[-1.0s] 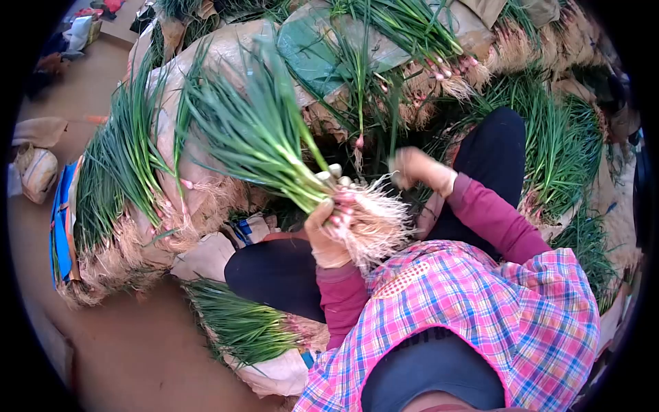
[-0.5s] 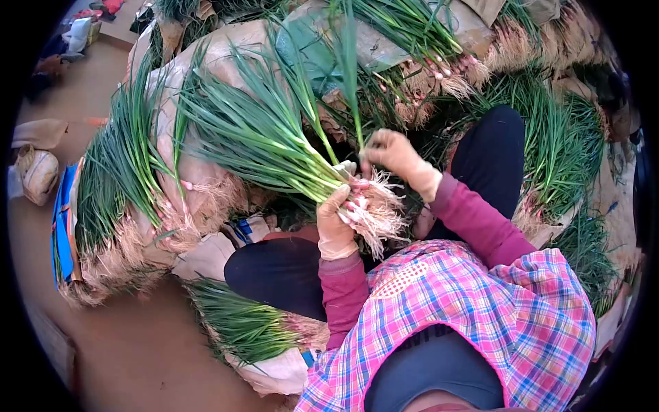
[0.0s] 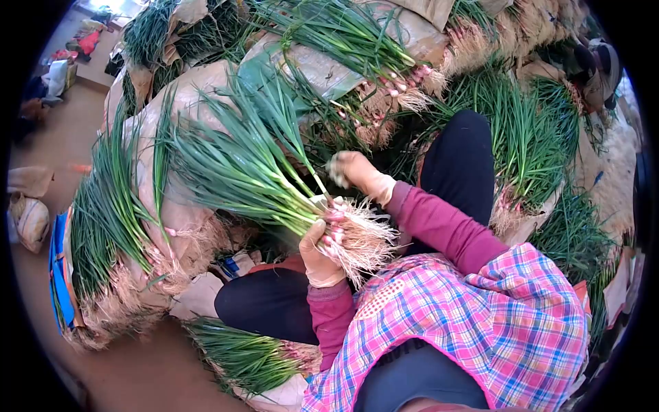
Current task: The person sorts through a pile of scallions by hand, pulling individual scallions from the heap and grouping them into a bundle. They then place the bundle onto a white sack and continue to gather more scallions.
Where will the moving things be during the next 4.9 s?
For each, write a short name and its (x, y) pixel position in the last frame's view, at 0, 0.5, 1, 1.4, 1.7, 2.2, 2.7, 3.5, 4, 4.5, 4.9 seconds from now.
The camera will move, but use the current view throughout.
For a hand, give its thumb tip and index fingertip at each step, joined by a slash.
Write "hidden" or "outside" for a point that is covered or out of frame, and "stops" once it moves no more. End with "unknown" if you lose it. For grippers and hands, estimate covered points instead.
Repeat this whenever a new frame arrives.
large bundle of scallions: (280, 191) (281, 183) (283, 186) (278, 189) (281, 183) (288, 183) (281, 186) (260, 182) (279, 182) stops
single scallion: hidden (315, 108) (303, 151) hidden hidden hidden hidden hidden hidden hidden hidden
thin scallion: hidden hidden hidden hidden (355, 54) (313, 144) (269, 135) (133, 193) stops
leafy scallion: hidden hidden hidden hidden hidden hidden hidden (338, 43) (303, 125) (307, 144) (305, 148)
left hand: (320, 222)/(328, 199) (329, 209)/(331, 183) (329, 210)/(333, 185) (313, 226)/(318, 192) (323, 218)/(326, 178) (334, 206)/(344, 187) (340, 213)/(350, 201) (307, 217)/(310, 183) (329, 210)/(340, 193) (330, 207)/(348, 199) (329, 213)/(336, 196)
right hand: (330, 163)/(329, 168) (350, 156)/(344, 156) (342, 140)/(342, 146) (384, 172)/(391, 163) (372, 84)/(375, 77) (337, 156)/(342, 159) (267, 138)/(264, 133) (362, 86)/(362, 84) (317, 166)/(308, 158) (326, 158)/(321, 166) (336, 152)/(337, 144)

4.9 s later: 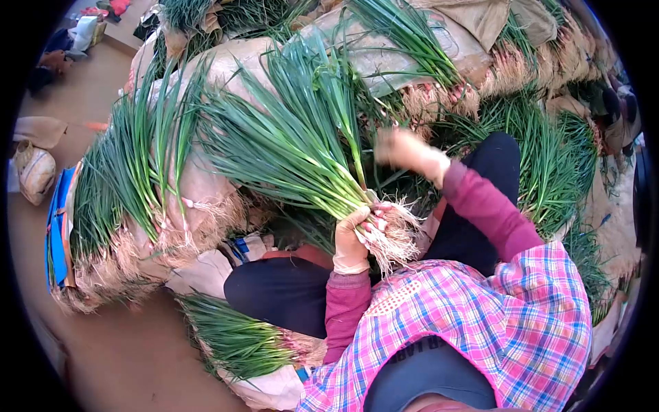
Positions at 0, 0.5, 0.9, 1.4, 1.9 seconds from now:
large bundle of scallions: (317, 173) (313, 167) (318, 165) (316, 167) (316, 156)
left hand: (365, 209)/(373, 192) (364, 203)/(372, 184) (366, 199)/(384, 194) (351, 204)/(364, 185) (346, 203)/(367, 186)
right hand: (376, 149)/(377, 142) (406, 124)/(410, 121) (343, 138)/(343, 126) (407, 113)/(405, 114) (449, 80)/(447, 76)

